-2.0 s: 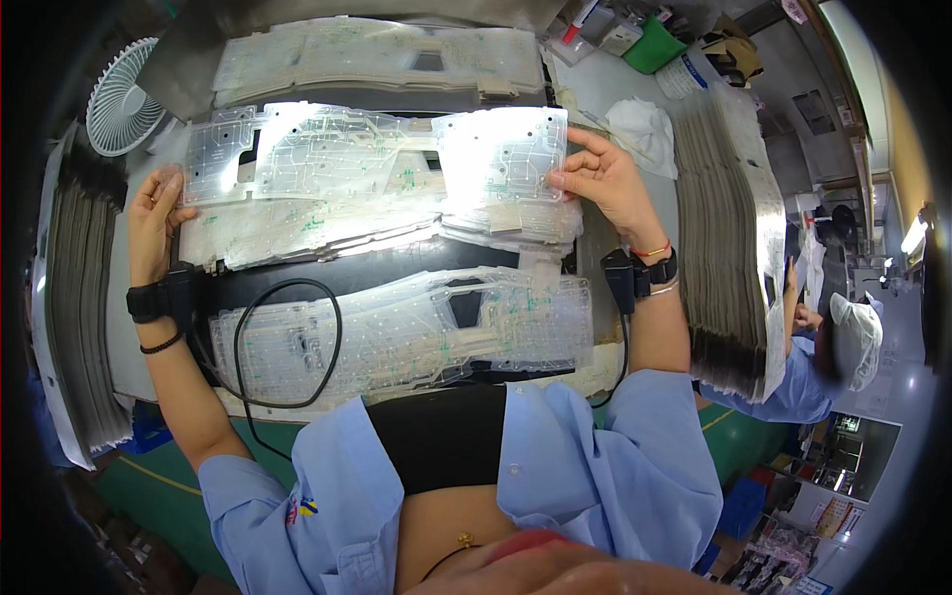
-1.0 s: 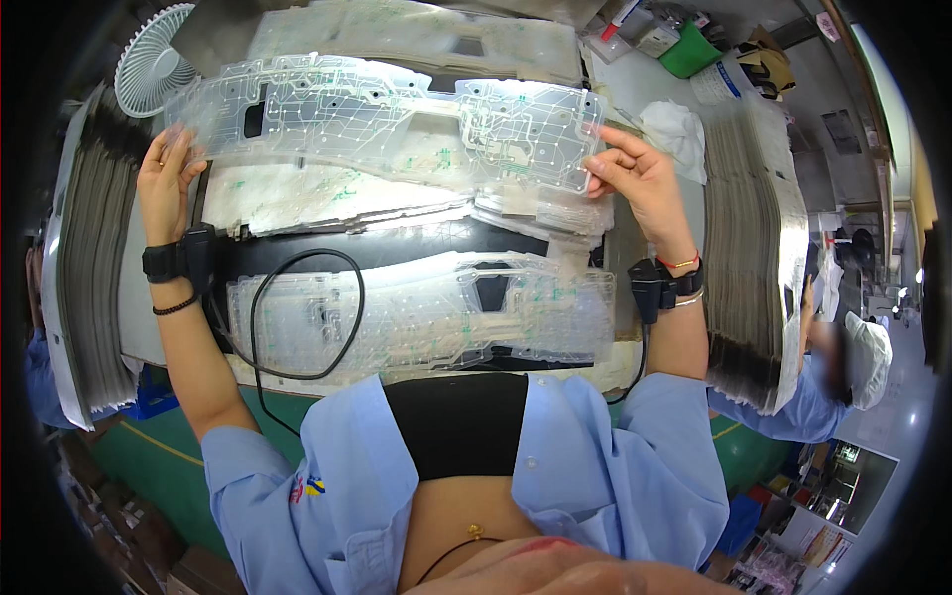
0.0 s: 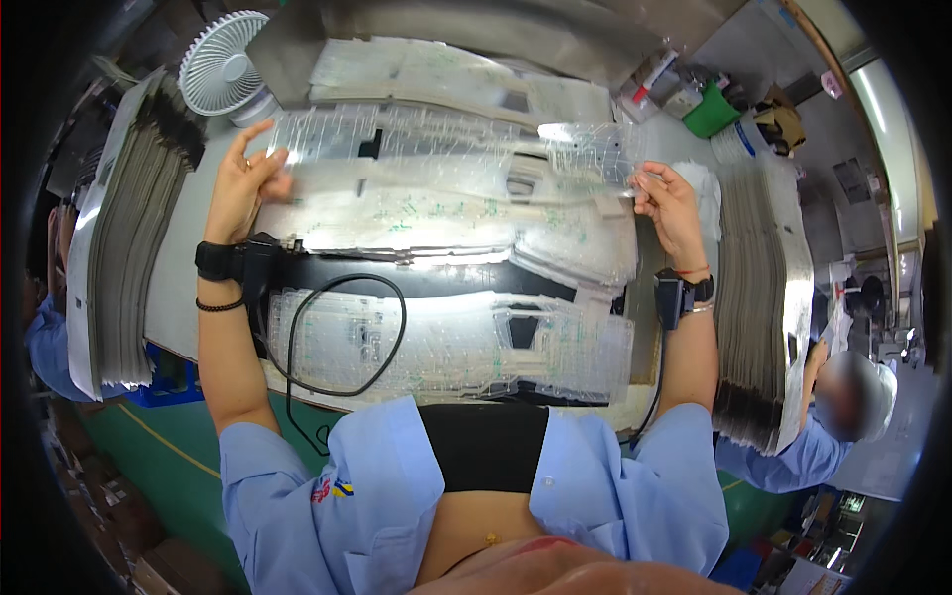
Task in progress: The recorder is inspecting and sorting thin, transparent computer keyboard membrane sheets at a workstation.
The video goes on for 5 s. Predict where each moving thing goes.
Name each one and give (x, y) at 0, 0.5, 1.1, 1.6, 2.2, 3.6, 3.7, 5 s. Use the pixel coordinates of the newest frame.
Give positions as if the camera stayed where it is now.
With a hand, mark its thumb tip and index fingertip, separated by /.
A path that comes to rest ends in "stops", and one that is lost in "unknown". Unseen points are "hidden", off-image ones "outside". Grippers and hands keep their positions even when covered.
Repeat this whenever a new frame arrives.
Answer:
transparent keyboard membrane sheet: (451, 146) (462, 77) stops
transparent keyboard membrane sheet: hidden (452, 202) (455, 177) (456, 175) (464, 182) (447, 143) (443, 143) (442, 152)
left hand: (277, 153)/(276, 130) (307, 205)/(291, 135) (278, 158)/(279, 154) (286, 155)/(291, 133) (297, 163)/(313, 154) (246, 145)/(264, 140) (243, 145)/(259, 140) (225, 145)/(238, 137)
right hand: (645, 176)/(640, 167) (619, 155)/(628, 126) (640, 197)/(637, 179) (653, 189)/(649, 173) (679, 193)/(671, 180) (650, 197)/(642, 182) (646, 199)/(638, 183) (639, 208)/(630, 181)

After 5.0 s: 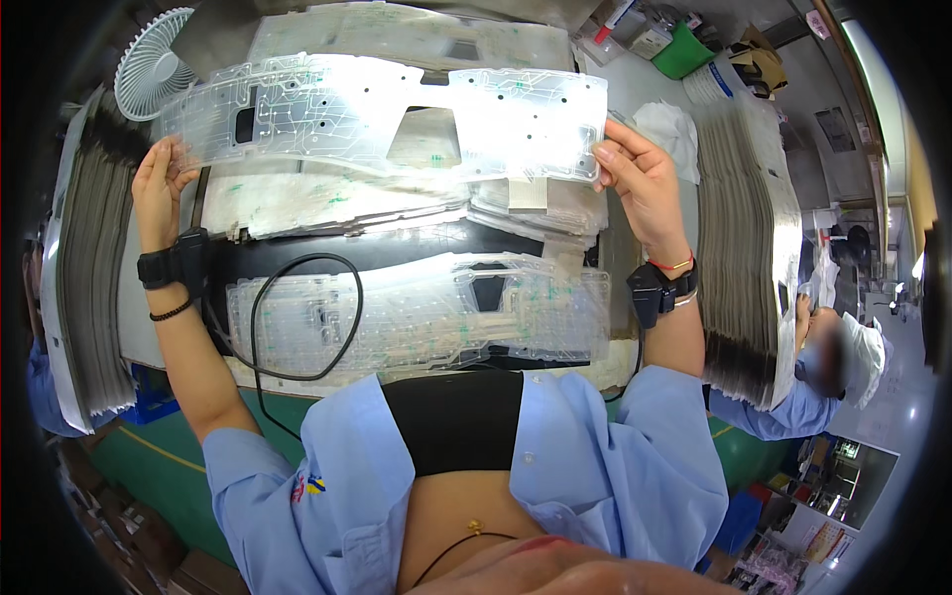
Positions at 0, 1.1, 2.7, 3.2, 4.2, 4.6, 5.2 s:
transparent keyboard membrane sheet: (382, 113) (402, 33) stops
transparent keyboard membrane sheet: hidden (407, 159) (432, 145) (453, 105) (400, 104) (383, 125) (382, 129)
left hand: (164, 149)/(176, 137) (246, 185)/(234, 144) (235, 161)/(249, 138) (236, 147)/(259, 152) (189, 144)/(208, 136) (169, 150)/(182, 141) (163, 150)/(175, 140)
right hand: (603, 152)/(593, 123) (576, 182)/(580, 129) (658, 143)/(652, 126) (663, 134)/(653, 125) (629, 140)/(620, 125) (593, 159)/(583, 137) (587, 170)/(581, 142)

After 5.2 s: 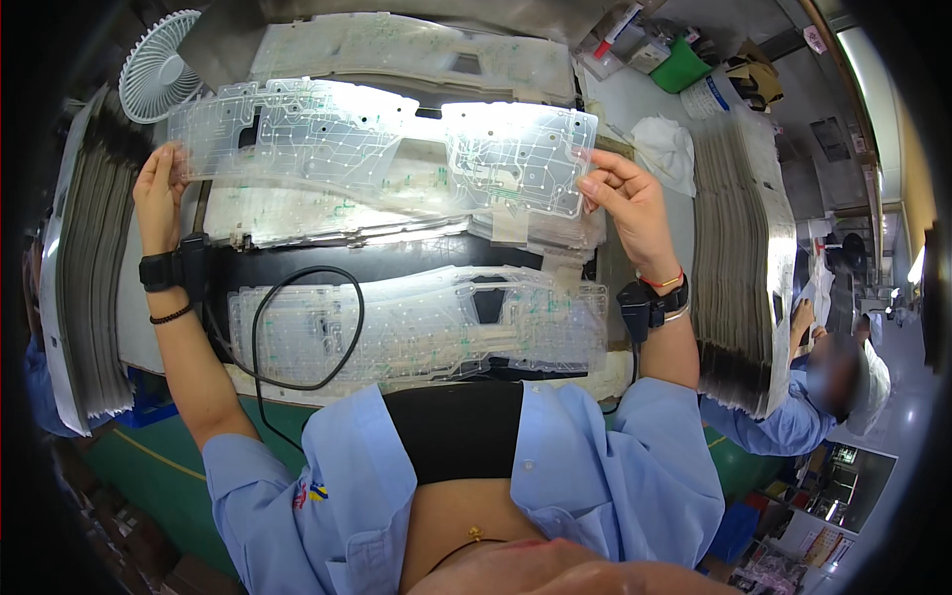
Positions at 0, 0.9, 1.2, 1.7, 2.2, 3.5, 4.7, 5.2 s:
transparent keyboard membrane sheet: (384, 140) (380, 139) (396, 92) (390, 34) stops
transparent keyboard membrane sheet: hidden hidden hidden (401, 177) (414, 174) (410, 166) (429, 98) (426, 109)
left hand: (165, 154)/(178, 144) (171, 152)/(179, 140) (193, 137)/(189, 115) (239, 182)/(226, 130) (247, 184)/(246, 147) (231, 175)/(242, 134) (211, 148)/(222, 148) (216, 146)/(231, 147)
right hand: (586, 184)/(580, 156) (594, 176)/(586, 156) (604, 120)/(600, 112) (580, 140)/(586, 102) (590, 171)/(594, 148) (638, 158)/(631, 144) (659, 150)/(656, 138) (645, 149)/(639, 136)

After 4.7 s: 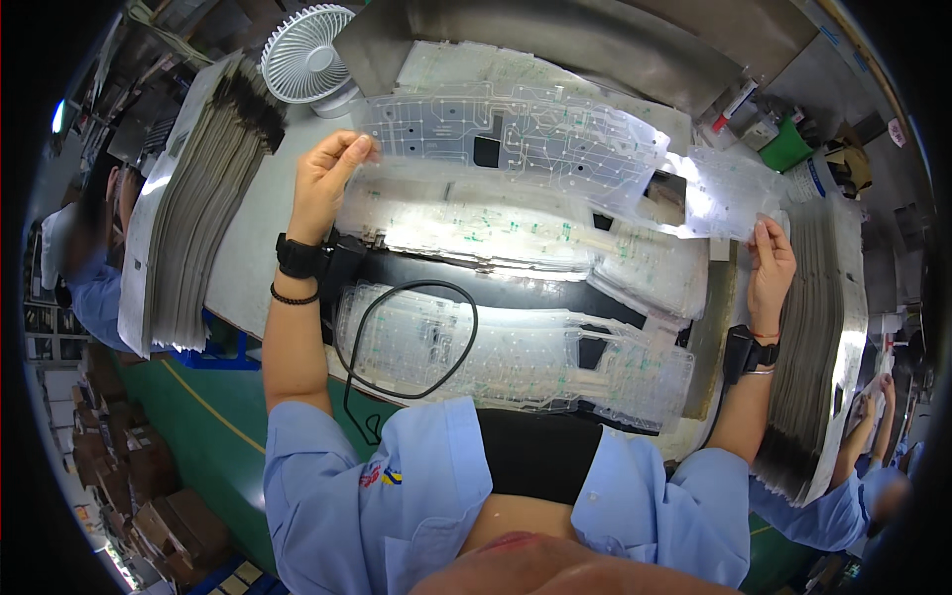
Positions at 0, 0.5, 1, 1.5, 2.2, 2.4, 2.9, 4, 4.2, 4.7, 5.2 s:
transparent keyboard membrane sheet: (573, 150) (568, 160) (567, 137) (557, 175) (555, 174) (555, 175) (581, 157) (547, 157) (534, 157) (525, 171) (528, 176)
left hand: (362, 144)/(372, 147) (365, 144)/(379, 149) (363, 143)/(370, 138) (354, 145)/(353, 139) (353, 145)/(354, 138) (351, 145)/(353, 138) (380, 147)/(390, 154) (349, 137)/(361, 140) (336, 133)/(347, 134) (312, 135)/(322, 133) (312, 135)/(323, 135)
right hand: (761, 232)/(759, 220) (749, 229)/(745, 215) (756, 233)/(753, 223) (754, 241)/(754, 229) (757, 242)/(757, 231) (757, 243)/(757, 231) (764, 231)/(761, 222) (742, 229)/(738, 213) (733, 233)/(729, 215) (706, 249)/(703, 223) (705, 256)/(704, 225)

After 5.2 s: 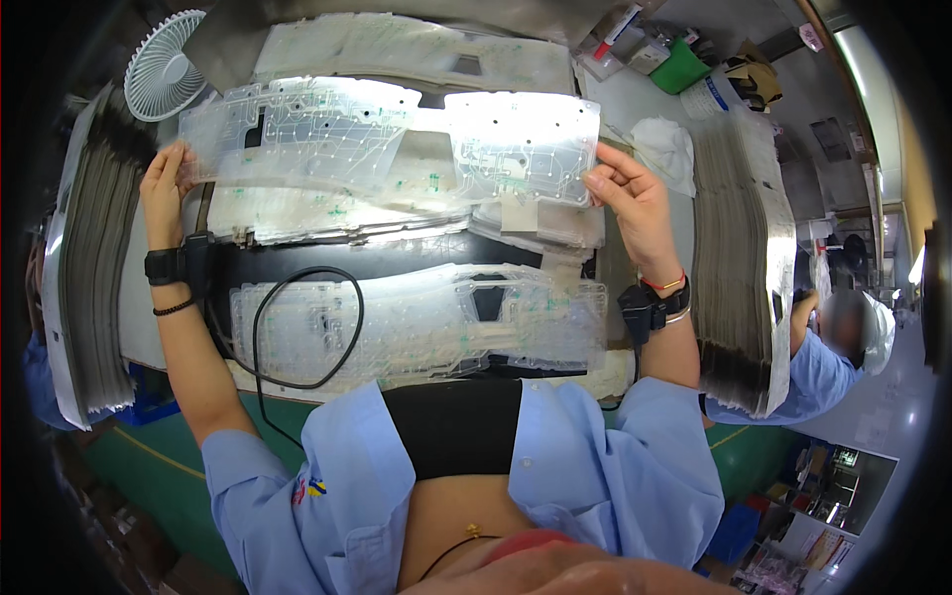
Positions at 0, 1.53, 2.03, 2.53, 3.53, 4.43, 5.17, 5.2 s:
transparent keyboard membrane sheet: (387, 137) (405, 46) stops
transparent keyboard membrane sheet: hidden (391, 175) (391, 175) (391, 175) (409, 169) (377, 146) (379, 172) (379, 173)
right hand: (592, 180)/(586, 148) (581, 111)/(576, 99) (398, 308)/(330, 218) (251, 461)/(274, 468) (568, 184)/(579, 143) (608, 136)/(603, 127) (626, 138)/(614, 125) (625, 140)/(614, 127)

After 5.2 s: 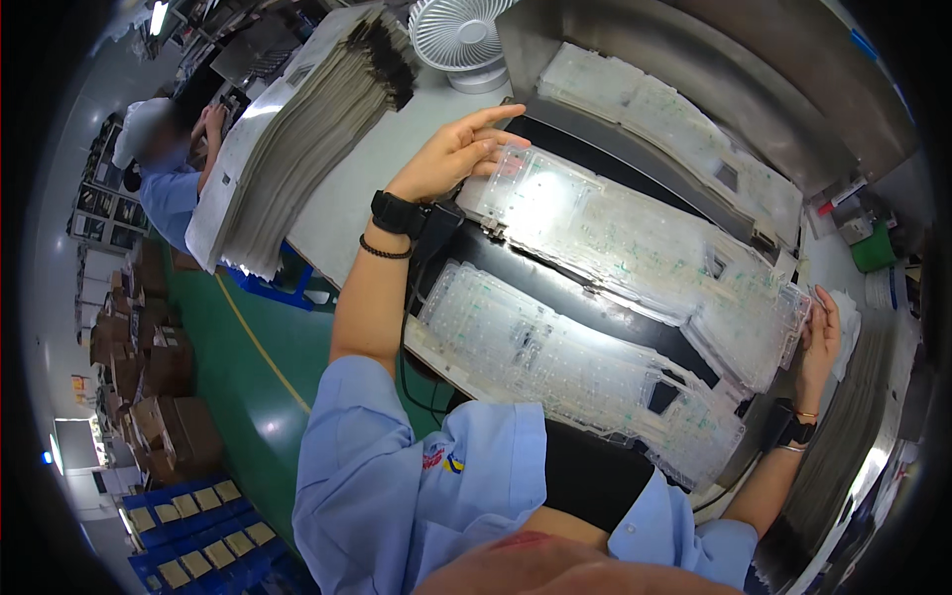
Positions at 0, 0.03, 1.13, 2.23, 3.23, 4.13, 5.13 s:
transparent keyboard membrane sheet: (640, 241) (639, 242) (696, 209) (650, 207) (649, 206) (689, 136) (689, 136)
transparent keyboard membrane sheet: hidden hidden hidden hidden hidden (654, 251) (649, 228)
left hand: (498, 145)/(520, 117) (499, 149)/(522, 121) (521, 150)/(536, 163) (441, 103)/(453, 105) (454, 113)/(458, 107) (510, 185)/(515, 136) (487, 124)/(492, 101)
right hand: (819, 309)/(815, 292) (818, 310)/(814, 293) (832, 317)/(828, 303) (785, 325)/(786, 298) (792, 317)/(789, 300) (764, 326)/(787, 282) (797, 307)/(799, 293)

